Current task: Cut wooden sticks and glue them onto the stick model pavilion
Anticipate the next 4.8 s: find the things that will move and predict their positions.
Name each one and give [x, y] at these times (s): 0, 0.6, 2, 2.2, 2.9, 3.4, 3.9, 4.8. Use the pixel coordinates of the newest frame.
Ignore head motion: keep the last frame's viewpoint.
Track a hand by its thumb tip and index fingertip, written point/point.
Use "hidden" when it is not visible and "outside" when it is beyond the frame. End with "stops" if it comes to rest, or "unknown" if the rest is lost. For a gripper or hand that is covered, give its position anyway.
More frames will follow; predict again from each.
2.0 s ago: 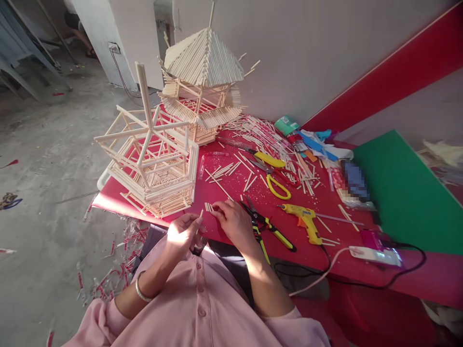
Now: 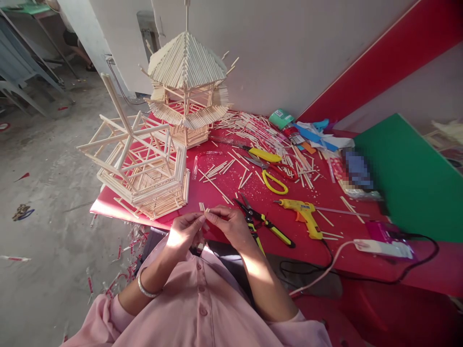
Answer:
black and yellow cutting pliers: [258, 221] [258, 221] [273, 237] [245, 236] [237, 236] [238, 238] [237, 240] [243, 241]
thin wooden stick: [205, 214] [205, 215] [210, 211] [214, 214] [217, 217] [220, 221] [217, 223] [213, 219]
left hand: [208, 215]/[207, 225] [208, 217]/[209, 224] [212, 214]/[212, 223] [216, 217]/[217, 223] [217, 222]/[221, 225] [219, 227]/[222, 232] [218, 227]/[216, 235] [217, 222]/[209, 233]
right hand: [207, 213]/[203, 217] [207, 213]/[204, 217] [270, 252]/[274, 218] [260, 256]/[249, 223] [249, 251]/[241, 219] [250, 253]/[240, 222] [250, 255]/[237, 225] [255, 263]/[238, 231]

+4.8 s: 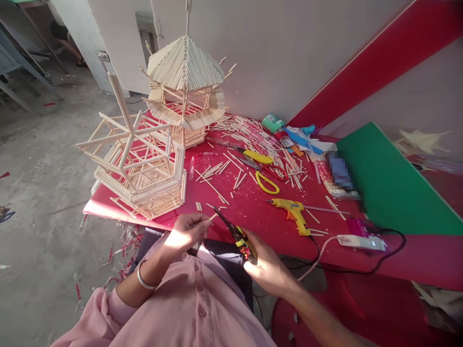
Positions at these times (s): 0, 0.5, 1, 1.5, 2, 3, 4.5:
black and yellow cutting pliers: [239, 239] [234, 251] [228, 236] [228, 227] [257, 219] stops
thin wooden stick: [212, 218] [210, 222] [202, 215] [197, 214] [196, 206] hidden [198, 206]
left hand: [216, 220]/[208, 231] [213, 223]/[209, 235] [204, 213]/[205, 220] [199, 217]/[201, 218] [196, 206]/[198, 214] [208, 194]/[206, 189] [199, 208]/[199, 213]
right hand: [251, 259]/[235, 230] [248, 281]/[226, 261] [240, 252]/[227, 226] [244, 247]/[240, 218] [251, 228]/[272, 215] [238, 216]/[229, 214] [239, 221]/[234, 214]

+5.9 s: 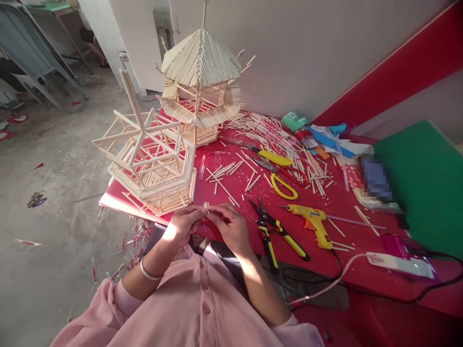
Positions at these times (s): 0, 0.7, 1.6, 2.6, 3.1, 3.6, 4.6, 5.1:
black and yellow cutting pliers: [271, 227] [271, 227] [271, 227] [271, 227] [268, 224] [262, 239] [266, 226] [272, 228]
left hand: [207, 208]/[206, 213] [209, 210]/[206, 216] [204, 216]/[204, 220] [210, 191]/[211, 190] [203, 219]/[202, 224] [206, 215]/[205, 223] [209, 213]/[204, 217] [209, 212]/[204, 218]
right hand: [209, 212]/[206, 210] [210, 213]/[207, 212] [223, 199]/[222, 200] [232, 205]/[231, 201] [263, 247]/[282, 227] [264, 256]/[268, 228] [263, 238]/[276, 221] [220, 208]/[215, 203]

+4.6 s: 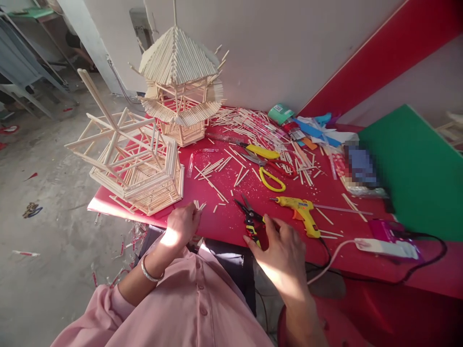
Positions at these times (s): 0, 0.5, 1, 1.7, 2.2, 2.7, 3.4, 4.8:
left hand: [199, 210]/[195, 215] [200, 210]/[195, 216] [199, 210]/[195, 215] [203, 218]/[201, 224] [198, 209]/[197, 207] [207, 205]/[209, 206] [209, 209]/[210, 214] [211, 212]/[212, 217]
right hand: [252, 233]/[265, 214] [210, 206]/[205, 200] [208, 203]/[209, 207] [222, 199]/[219, 206] [207, 207]/[208, 211] [208, 207]/[202, 200] [208, 212]/[209, 208] [213, 210]/[210, 210]

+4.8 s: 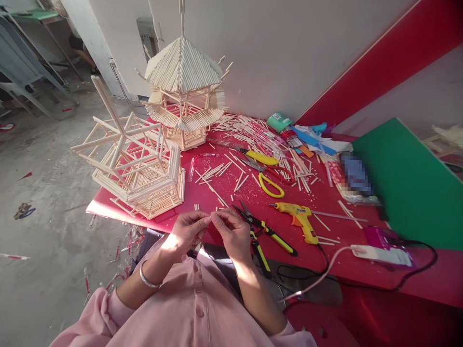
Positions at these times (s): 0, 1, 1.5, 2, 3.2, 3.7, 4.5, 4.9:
short wooden stick: [208, 219] [208, 216] [202, 210] [213, 199] [208, 181] [205, 186] [213, 210] [211, 212]
small wooden stick: hidden hidden hidden hidden hidden [223, 171] [217, 203] [215, 205]
left hand: [211, 217]/[212, 222] [212, 216]/[212, 225] [205, 209]/[205, 215] [217, 194]/[219, 207] [216, 179]/[212, 184] [212, 185]/[209, 190] [215, 208]/[216, 213] [214, 209]/[214, 215]
right hand: [213, 215]/[210, 215] [212, 211]/[212, 212] [206, 202]/[205, 205] [216, 197]/[214, 197] [213, 146]/[217, 148] [224, 169]/[224, 170] [217, 206]/[214, 200] [215, 204]/[215, 200]

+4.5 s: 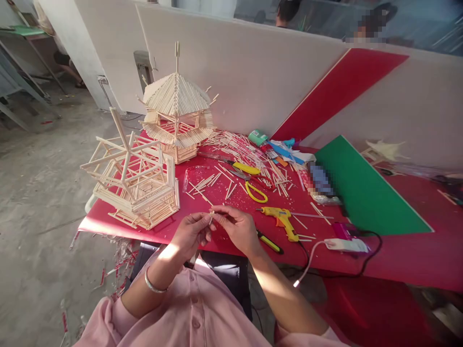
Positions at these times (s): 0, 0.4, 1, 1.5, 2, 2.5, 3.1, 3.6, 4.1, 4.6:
short wooden stick: [211, 218] [208, 220] [209, 220] [209, 221] [208, 221] [207, 220] [205, 224] [203, 227] [199, 226] [205, 222]
small wooden stick: [213, 211] [211, 213] [211, 215] [211, 216] [210, 216] [209, 215] [207, 220] [206, 223] [211, 219] [209, 218]
left hand: [213, 215]/[213, 220] [211, 217]/[211, 223] [211, 216]/[212, 220] [212, 215]/[211, 223] [211, 216]/[211, 223] [208, 216]/[208, 224] [207, 217]/[207, 227] [207, 218]/[205, 229] [205, 220]/[203, 228] [209, 220]/[209, 231]
right hand: [213, 214]/[210, 209] [211, 212]/[210, 208] [211, 213]/[209, 209] [212, 214]/[211, 210] [212, 213]/[211, 210] [209, 216]/[209, 211] [208, 219]/[205, 215] [207, 219]/[204, 219] [214, 212]/[213, 217] [211, 214]/[209, 217]

